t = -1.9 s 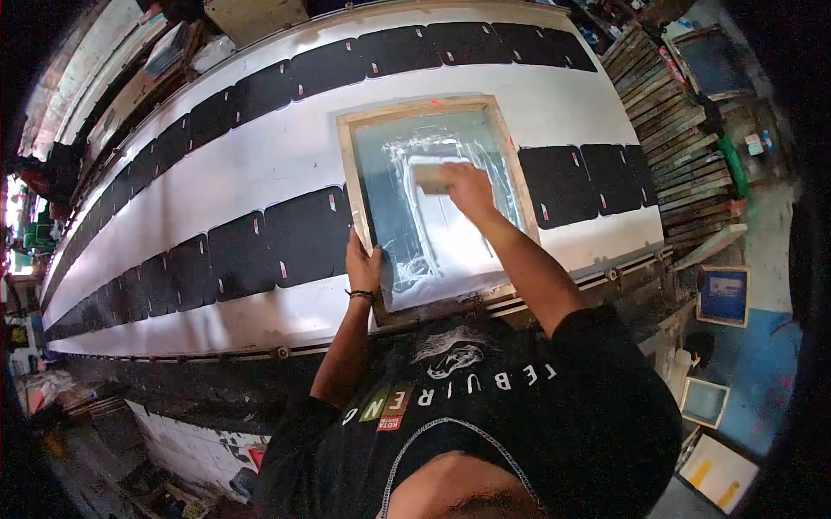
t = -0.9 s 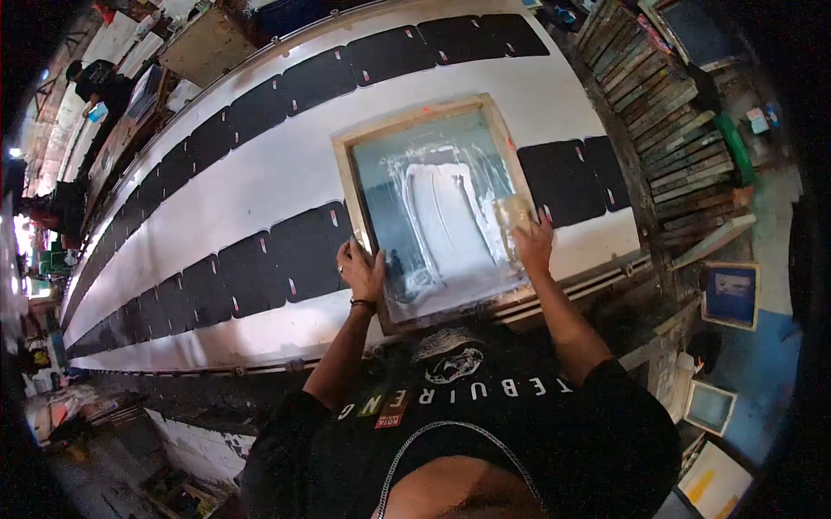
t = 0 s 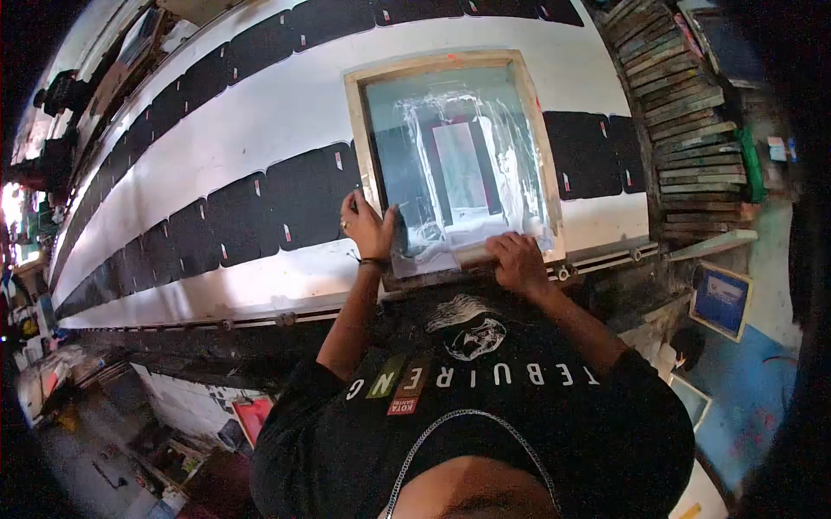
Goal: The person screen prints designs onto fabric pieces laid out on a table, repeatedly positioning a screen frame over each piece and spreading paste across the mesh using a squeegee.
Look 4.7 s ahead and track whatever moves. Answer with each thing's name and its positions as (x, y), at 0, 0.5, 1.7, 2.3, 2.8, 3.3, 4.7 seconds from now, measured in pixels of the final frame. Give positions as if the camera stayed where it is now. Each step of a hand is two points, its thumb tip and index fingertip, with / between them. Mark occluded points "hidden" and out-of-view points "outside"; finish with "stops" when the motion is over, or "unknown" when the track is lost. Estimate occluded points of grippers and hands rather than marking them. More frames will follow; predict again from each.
wooden screen printing frame: (454, 166) (454, 166) (552, 149) (545, 157) (548, 156) (611, 147) (613, 153)
small wooden squeegee: (480, 254) (474, 141) (535, 96) (574, 242) (575, 136) (656, 170) (636, 226)
left hand: (389, 208)/(364, 188) (386, 210)/(360, 188) (533, 102)/(521, 85) (490, 192)/(466, 168) (494, 193)/(472, 167) (586, 175)/(573, 151) (575, 188)/(563, 164)
right hand: (503, 263)/(492, 247) (485, 160)/(486, 153) (550, 110)/(546, 97) (589, 253)/(580, 234) (587, 157)/(583, 147) (657, 169)/(652, 168) (648, 236)/(641, 219)

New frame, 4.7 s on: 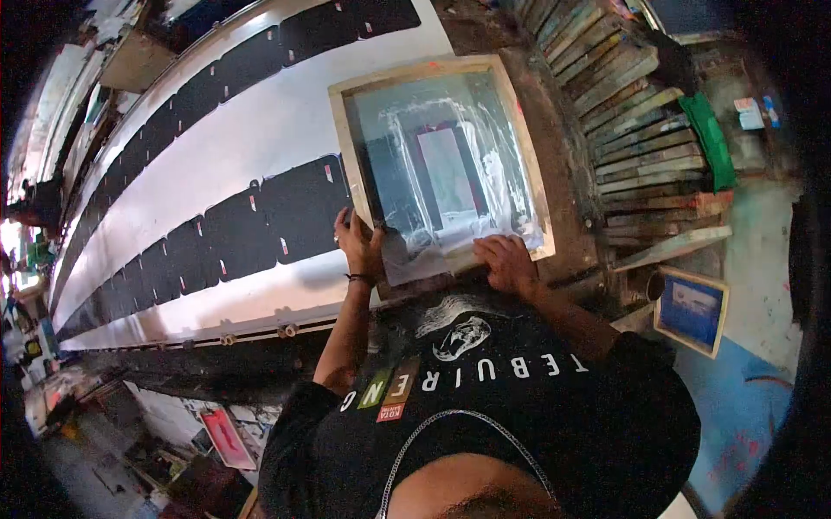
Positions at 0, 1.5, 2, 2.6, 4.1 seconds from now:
wooden screen printing frame: (441, 171) (595, 99) outside outside outside
small wooden squeegee: (470, 258) (639, 157) (604, 49) outside outside
left hand: (376, 226)/(351, 206) (547, 116)/(538, 131) outside/(496, 6) outside outside
right hand: (494, 268)/(476, 248) (648, 167)/(638, 162) (613, 54)/(607, 51) outside outside

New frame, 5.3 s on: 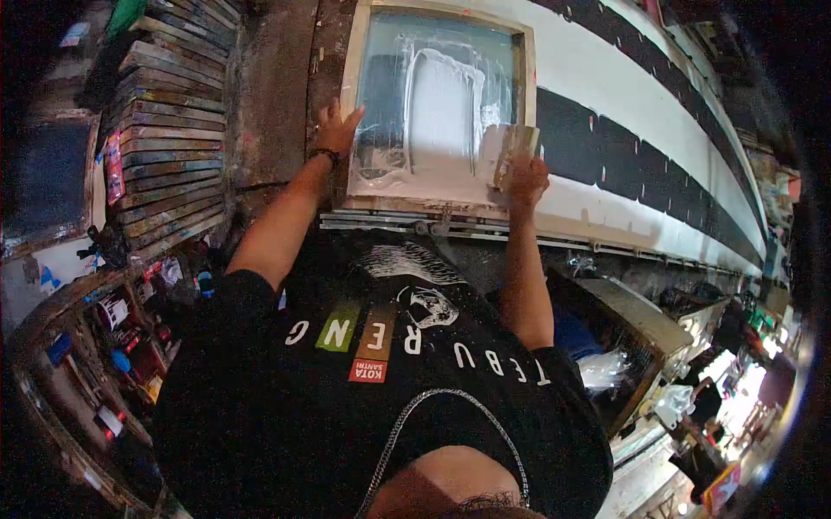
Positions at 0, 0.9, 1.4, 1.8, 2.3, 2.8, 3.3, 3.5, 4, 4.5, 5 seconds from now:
wooden screen printing frame: (439, 106) (437, 85) (431, 91) (434, 97) (535, 109) (539, 109) (531, 114) (531, 114) (526, 116) (586, 122) (597, 139)
small wooden squeegee: (513, 156) (437, 100) (436, 187) (447, 65) (594, 149) (571, 133) (531, 175) (537, 180) (540, 89) (633, 165) (627, 177)
left hand: (357, 112)/(332, 99) (429, 106)/(419, 91) (359, 119)/(341, 98) (357, 120)/(341, 96) (469, 118)/(451, 93) (500, 105)/(478, 73) (522, 183)/(519, 162) (509, 154)/(498, 129) (465, 137)/(448, 106) (547, 142)/(535, 116) (570, 143)/(560, 115)
right hand: (517, 157)/(523, 158) (458, 108)/(454, 94) (459, 197)/(448, 176) (465, 78)/(465, 69) (604, 150)/(593, 150) (580, 144)/(586, 134) (548, 188)/(543, 171) (553, 192)/(551, 174) (551, 103)/(553, 92) (635, 167)/(628, 167) (632, 181)/(635, 173)

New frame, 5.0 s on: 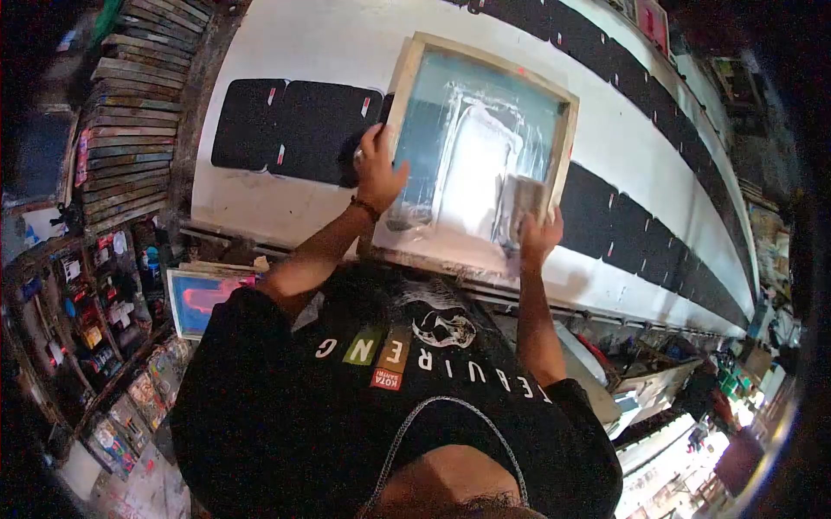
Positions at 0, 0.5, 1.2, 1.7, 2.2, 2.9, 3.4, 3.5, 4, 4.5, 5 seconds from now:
wooden screen printing frame: (474, 156) (478, 147) (473, 158) (556, 169) (559, 192) (571, 190) (564, 194) (567, 193) (618, 211) (627, 228) (627, 218)
small wooden squeegee: (526, 208) (464, 199) (482, 133) (601, 217) (593, 241) (551, 260) (568, 187) (579, 173) (644, 245) (639, 256) (610, 268)
left hand: (405, 160)/(386, 126) (458, 208)/(453, 190) (389, 182)/(377, 149) (483, 188)/(475, 157) (496, 212)/(488, 181) (547, 267)/(544, 250) (498, 209)/(487, 178) (500, 211)/(489, 178) (575, 225)/(573, 199) (591, 228)/(588, 203) (610, 271)/(605, 256)
right hand: (530, 214)/(542, 203) (484, 214)/(482, 194) (496, 154)/(496, 138) (606, 218)/(597, 218) (593, 246)/(592, 243) (559, 269)/(561, 250) (578, 200)/(578, 185) (587, 192)/(589, 177) (645, 248)/(638, 247) (642, 256)/(646, 250) (614, 276)/(617, 261)

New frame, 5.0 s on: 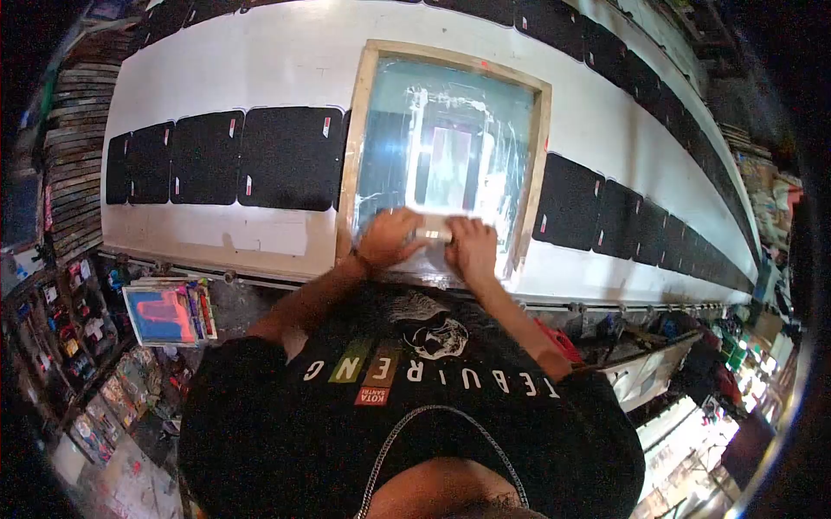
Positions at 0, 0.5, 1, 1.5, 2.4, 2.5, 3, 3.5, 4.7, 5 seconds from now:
wooden screen printing frame: (448, 156) (440, 167) (486, 166) (540, 192) (553, 192) (549, 195) (545, 196) (606, 204) (619, 217) (608, 220)
small wooden squeegee: (435, 232) (439, 217) (551, 209) (587, 238) (536, 257) (534, 273) (564, 178) (637, 233) (602, 270) (603, 243)
left hand: (428, 236)/(420, 216) (355, 205)/(339, 173) (395, 203)/(378, 171) (468, 221)/(457, 192) (516, 253)/(514, 231) (489, 218)/(472, 191) (472, 214)/(459, 183) (562, 224)/(555, 198) (591, 252)/(585, 231) (560, 232)/(555, 204)
right hand: (455, 243)/(451, 221) (461, 233)/(451, 209) (558, 206)/(552, 205) (589, 241)/(584, 240) (548, 272)/(550, 253) (547, 287)/(548, 268) (571, 196)/(575, 183) (641, 233)/(632, 232) (609, 281)/(612, 264) (610, 254)/(614, 239)

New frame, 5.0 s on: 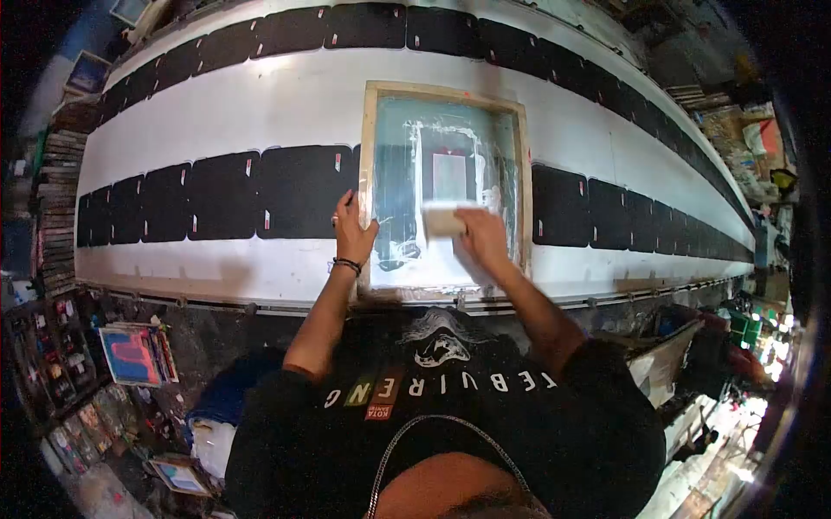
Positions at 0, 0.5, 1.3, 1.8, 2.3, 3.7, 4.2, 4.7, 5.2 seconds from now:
wooden screen printing frame: (444, 192) (476, 187) (539, 195) (539, 195) (531, 200) (597, 206) (597, 206) (593, 209) (621, 203)
small wooden squeegee: (445, 222) (540, 210) (558, 181) (537, 254) (534, 204) (601, 164) (600, 258) (604, 190) (651, 225)
left hand: (374, 221)/(356, 191) (403, 215)/(386, 188) (537, 173)/(529, 143) (533, 264)/(532, 247) (475, 230)/(461, 200) (602, 172)/(592, 154) (590, 253)/(582, 238) (556, 231)/(546, 208) (605, 225)/(598, 206)
right hand: (465, 234)/(458, 213) (542, 209)/(539, 205) (562, 193)/(563, 182) (550, 266)/(545, 248) (550, 212)/(545, 202) (608, 175)/(606, 166) (610, 264)/(608, 257) (612, 199)/(611, 187) (653, 226)/(649, 225)

